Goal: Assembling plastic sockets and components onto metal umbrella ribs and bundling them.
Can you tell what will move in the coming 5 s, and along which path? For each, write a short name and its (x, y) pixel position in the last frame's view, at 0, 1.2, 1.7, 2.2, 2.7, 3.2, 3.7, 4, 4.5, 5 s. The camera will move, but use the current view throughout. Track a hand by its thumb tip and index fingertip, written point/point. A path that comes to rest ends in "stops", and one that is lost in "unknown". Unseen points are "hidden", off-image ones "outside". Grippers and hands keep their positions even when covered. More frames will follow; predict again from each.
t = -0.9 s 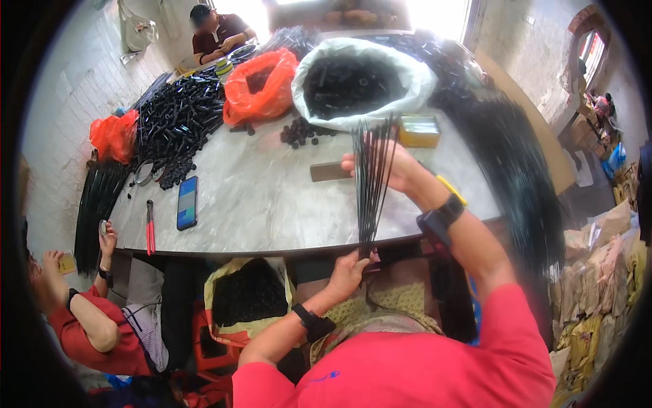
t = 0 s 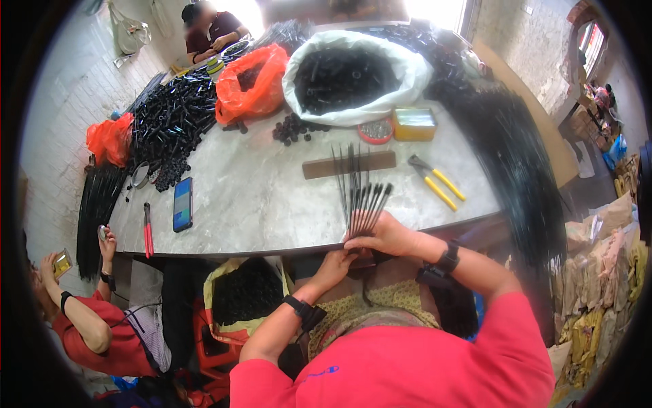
bundle of thin black metal umbrella ribs: (361, 216) (357, 221) (358, 224) (355, 225) (378, 214) (364, 222) (378, 205) (380, 205) (356, 234) (363, 225)
left hand: (356, 255)/(359, 255) (370, 211)/(379, 198) (370, 207)/(379, 194) (365, 215)/(372, 210) (350, 223)/(353, 220) (351, 226)/(349, 224) stops
right hand: (350, 246)/(348, 238) (346, 249)/(350, 237) (346, 250)/(350, 237) (344, 248)/(349, 233) (371, 190)/(372, 190) (358, 182)/(368, 188) (367, 137)/(380, 122) (335, 182)/(346, 173) (334, 159)/(337, 168) (325, 207)/(328, 195)

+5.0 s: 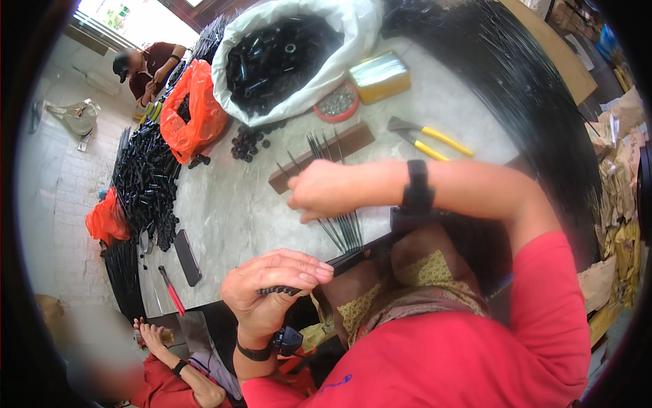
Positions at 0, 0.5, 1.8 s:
left hand: (312, 289)/(311, 281) (316, 285)/(317, 276) (320, 243)/(324, 233)
right hand: (309, 220)/(308, 203) (346, 175)/(346, 171) (365, 253)/(349, 227)

